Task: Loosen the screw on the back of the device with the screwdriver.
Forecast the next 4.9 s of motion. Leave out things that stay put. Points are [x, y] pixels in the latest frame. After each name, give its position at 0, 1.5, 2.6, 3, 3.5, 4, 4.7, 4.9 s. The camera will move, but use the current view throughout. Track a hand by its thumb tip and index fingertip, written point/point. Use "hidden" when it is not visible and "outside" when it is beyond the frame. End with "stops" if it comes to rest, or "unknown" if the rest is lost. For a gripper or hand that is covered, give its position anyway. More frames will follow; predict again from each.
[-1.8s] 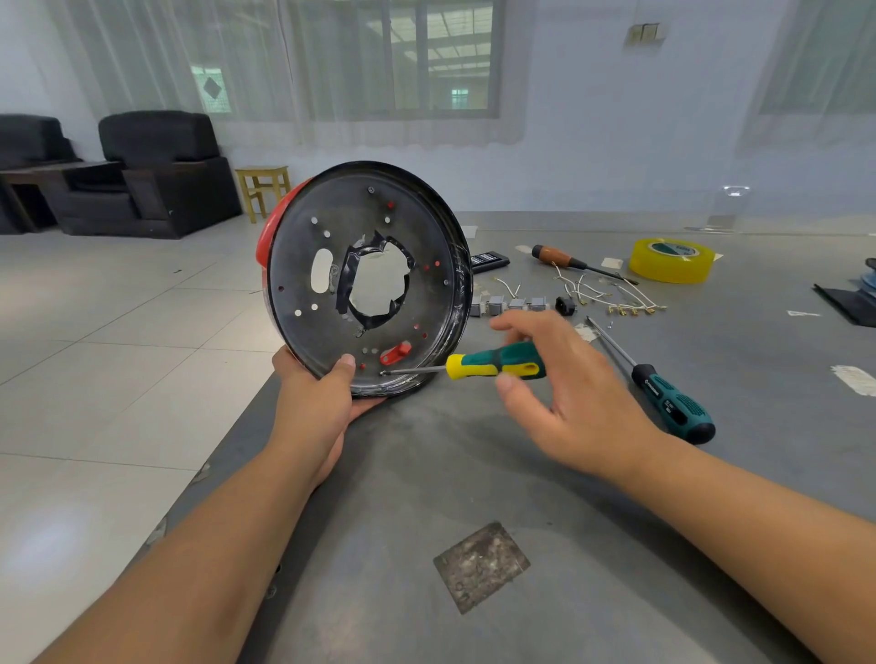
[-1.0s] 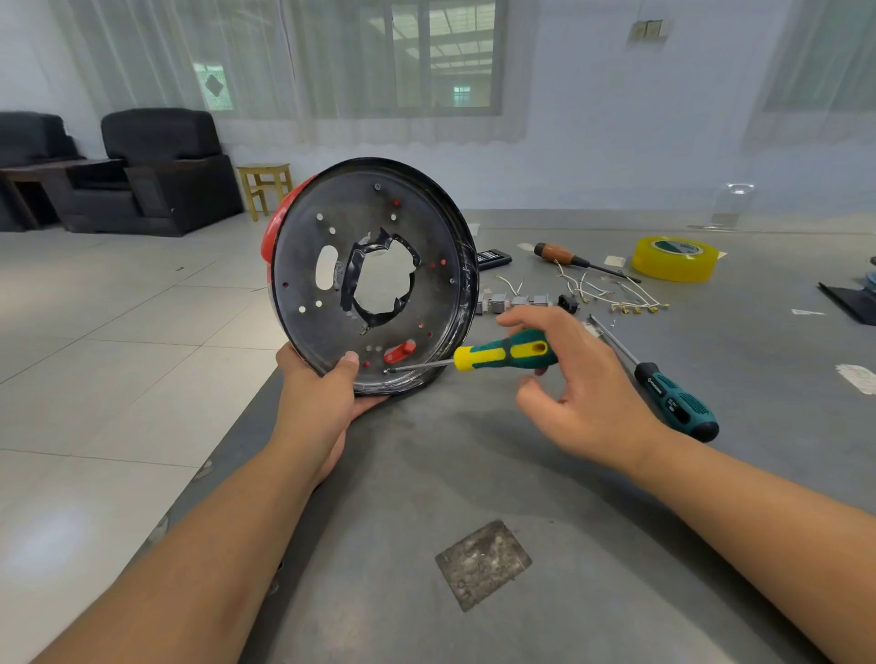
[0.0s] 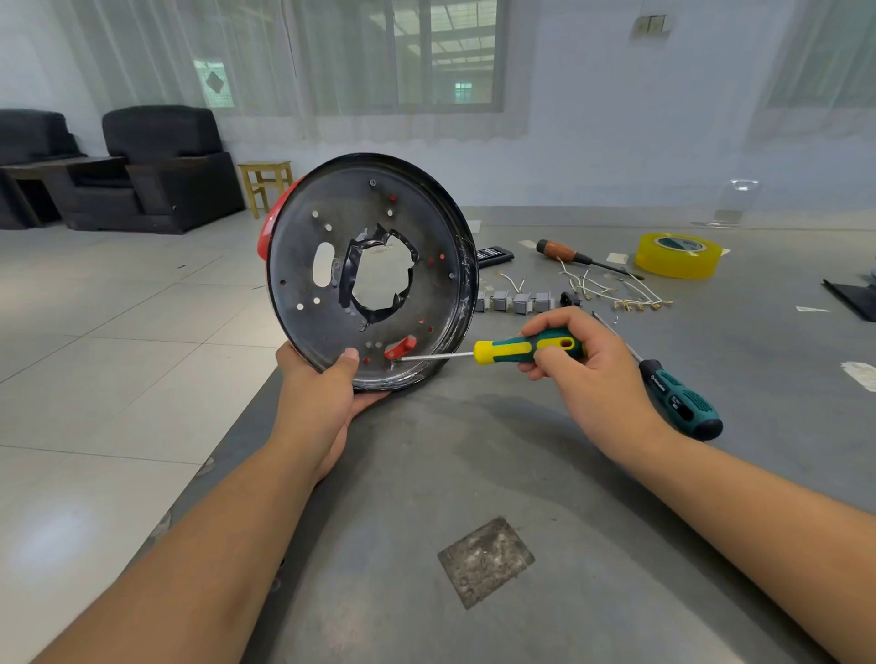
round red and black device with metal plate: [371, 274] [373, 277] [379, 270] [379, 269] [412, 271] stops
green and yellow screwdriver: [498, 352] [498, 429] [496, 444] stops
small silver screw: [393, 361] [397, 415] [393, 419] hidden hidden hidden hidden hidden
left hand: [352, 352]/[324, 337] [352, 332]/[327, 334] [347, 344]/[323, 331] [351, 341]/[322, 327] [387, 341]/[364, 325] [388, 339]/[364, 314] stops
right hand: [542, 352]/[526, 334] [518, 438]/[512, 406] [395, 406]/[386, 410] [464, 373]/[452, 374] [675, 321]/[673, 318] [627, 316]/[630, 318] [642, 290]/[632, 285] [579, 274]/[573, 265]

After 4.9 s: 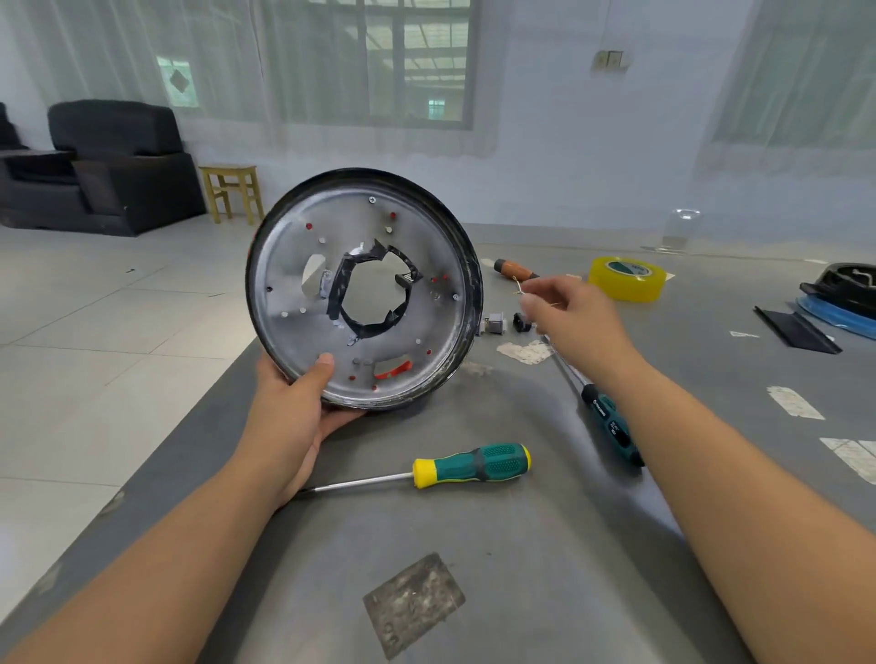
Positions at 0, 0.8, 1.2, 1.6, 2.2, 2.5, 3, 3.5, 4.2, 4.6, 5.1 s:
round red and black device with metal plate: [364, 289] [371, 271] [330, 248] [330, 274] [349, 284] [337, 281] [339, 282] [336, 280] [350, 289] [354, 290] [346, 290]
green and yellow screwdriver: [439, 471] [439, 471] [439, 471] [439, 471] [442, 446] [458, 418] [447, 422] [447, 421] [422, 432] [418, 431] [427, 403]
small silver screw: hidden hidden [387, 346] [363, 367] [357, 384] [350, 381] stops
left hand: [328, 356]/[310, 336] [326, 334]/[303, 326] [355, 353]/[348, 331] [324, 367]/[317, 348] [320, 375]/[311, 352] [308, 368]/[295, 348] [307, 370]/[291, 350] [307, 370]/[291, 350] [313, 368]/[282, 333] [315, 368]/[288, 337] [314, 367]/[281, 334]
right hand: [525, 298]/[521, 289] [461, 344]/[445, 332] [374, 364]/[370, 355] [391, 370]/[397, 381] [436, 456]/[439, 441] [453, 424]/[455, 418] [439, 426]/[442, 416] [438, 424]/[441, 416] [417, 413]/[414, 452] [410, 417]/[445, 458] [452, 374]/[439, 383]

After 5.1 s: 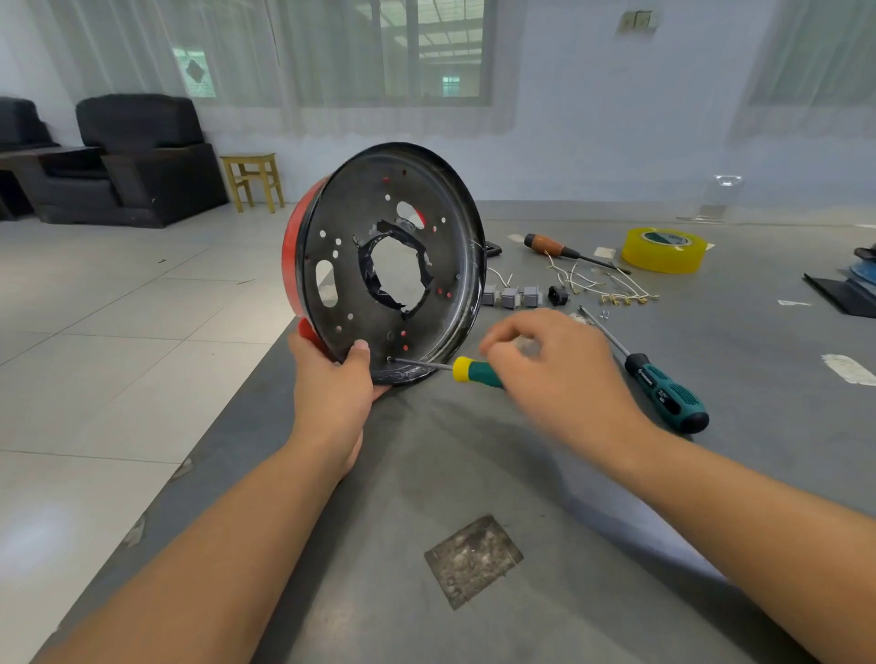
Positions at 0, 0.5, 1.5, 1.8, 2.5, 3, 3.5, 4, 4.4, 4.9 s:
green and yellow screwdriver: [475, 371] [474, 356] [477, 351] [480, 354] [484, 358] [491, 353] [487, 356] [490, 354] [491, 359] [497, 352]
right hand: [501, 341]/[487, 351] [516, 304]/[519, 350] [519, 319]/[517, 280] [524, 365]/[510, 321] [526, 370]/[530, 310] [532, 321]/[540, 300] [524, 354]/[538, 305] [527, 338]/[538, 304] [527, 334]/[535, 311] [532, 331]/[537, 305]

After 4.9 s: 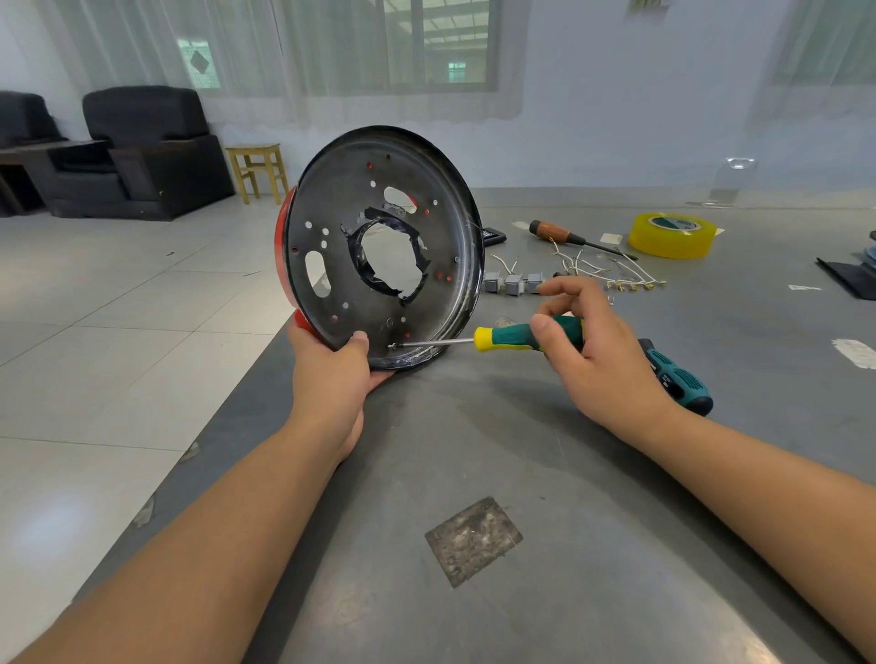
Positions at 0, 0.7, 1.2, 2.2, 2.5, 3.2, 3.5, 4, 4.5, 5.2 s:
round red and black device with metal plate: [381, 248] [382, 248] [391, 260] [419, 320] stops
green and yellow screwdriver: [498, 337] [511, 334] [541, 329] [544, 327] [542, 330] [590, 288] [579, 339] [540, 357] stops
small silver screw: [393, 345] [400, 348] [418, 314] [408, 311] [421, 317] hidden hidden hidden hidden hidden
left hand: [361, 335]/[325, 299] [361, 337]/[329, 305] [359, 309]/[343, 308] [375, 295]/[360, 304] [415, 316]/[421, 296] [408, 323]/[413, 308] [425, 329]/[422, 324] [448, 340]/[469, 318] [464, 351]/[453, 321] [465, 372]/[462, 352]
right hand: [533, 316]/[538, 289] [549, 330]/[552, 292] [582, 320]/[576, 306] [583, 314]/[572, 308] [580, 315]/[567, 309] [622, 307]/[608, 283] [591, 334]/[584, 313] [528, 330]/[522, 319] [479, 356]/[472, 340] [675, 304]/[668, 304]

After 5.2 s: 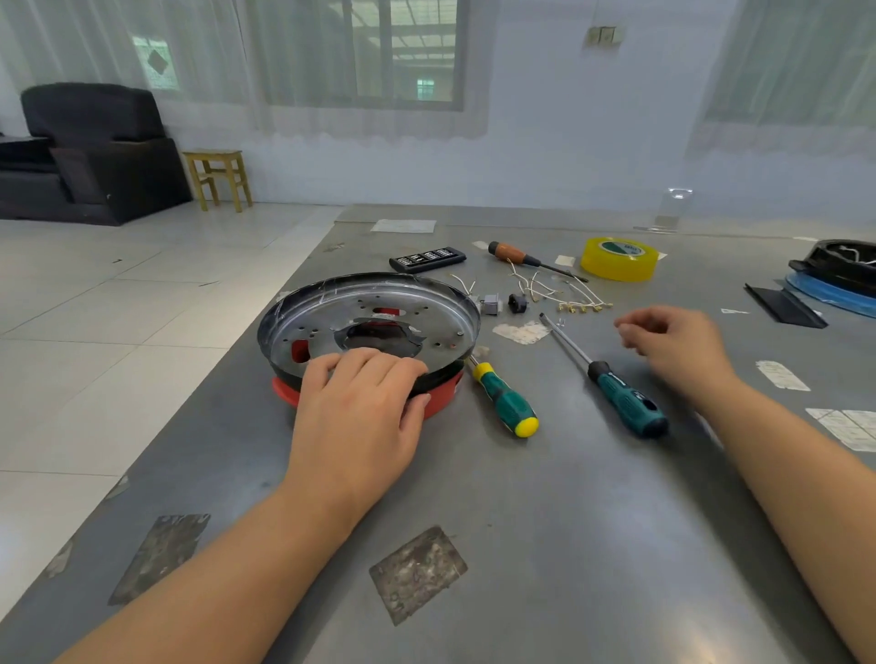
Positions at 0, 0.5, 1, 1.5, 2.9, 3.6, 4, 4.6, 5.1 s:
round red and black device with metal plate: [370, 342] [370, 342] [370, 342] [370, 342] [351, 260] [285, 276] [298, 276] [289, 271] [276, 264]
green and yellow screwdriver: [491, 383] [491, 383] [491, 383] [491, 383] [491, 383] [483, 371] [479, 363] [466, 362] [418, 407]
left hand: [417, 398]/[414, 377] [415, 390]/[414, 379] [416, 391]/[413, 377] [414, 395]/[412, 376] [371, 354]/[280, 329] [309, 372]/[311, 352] [305, 371]/[294, 346] [302, 366]/[297, 345] [278, 358]/[260, 336]
right hand: [619, 328]/[613, 328] [568, 322]/[566, 306] [569, 320]/[568, 321] [582, 294]/[575, 291] [438, 322]/[436, 318] [397, 349]/[406, 348] [481, 386]/[496, 367] [469, 348]/[456, 329] [411, 402]/[404, 379]

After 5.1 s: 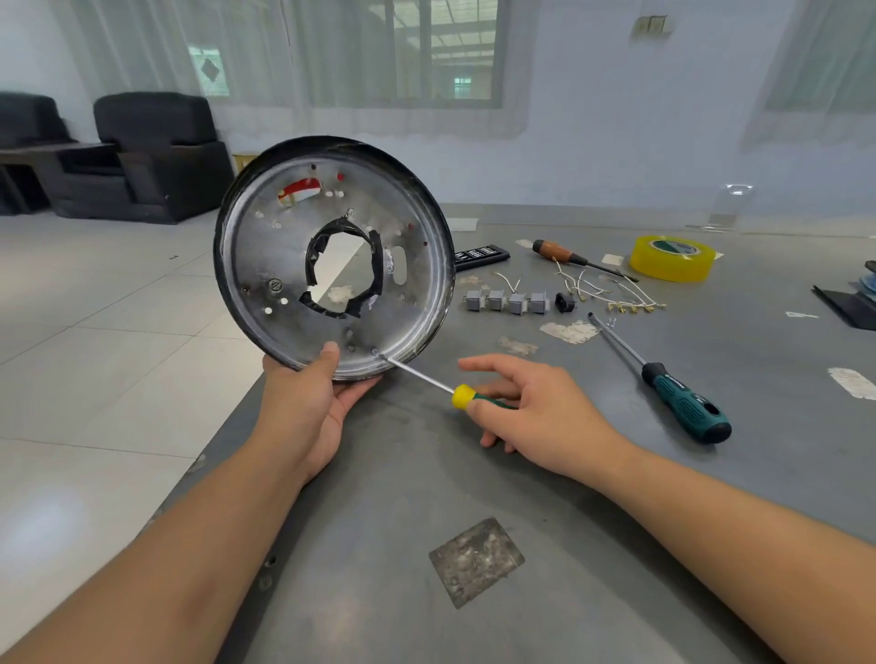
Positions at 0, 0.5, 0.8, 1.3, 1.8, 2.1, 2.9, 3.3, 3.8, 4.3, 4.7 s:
round red and black device with metal plate: [335, 260] [351, 258] [352, 257] [350, 256] [371, 264] [363, 263] [348, 269] [345, 270] [353, 271] stops
green and yellow screwdriver: [474, 401] [469, 401] [471, 402] [472, 401] [459, 402] [441, 381] [462, 366] [451, 357] [456, 352] [460, 349] [466, 346]
left hand: [336, 350]/[318, 329] [342, 350]/[315, 328] [342, 349]/[314, 326] [340, 348]/[312, 324] [343, 344]/[308, 320] [342, 345]/[308, 322] [334, 346]/[301, 333] [333, 349]/[300, 334] [338, 349]/[305, 335] stops
right hand: [465, 396]/[457, 373] [460, 396]/[461, 392] [463, 396]/[463, 390] [465, 395]/[465, 390] [454, 394]/[447, 414] [498, 413]/[471, 390] [489, 314]/[485, 335] [489, 320]/[500, 353] [482, 339]/[493, 313] [488, 356]/[500, 309] [497, 326]/[512, 298]

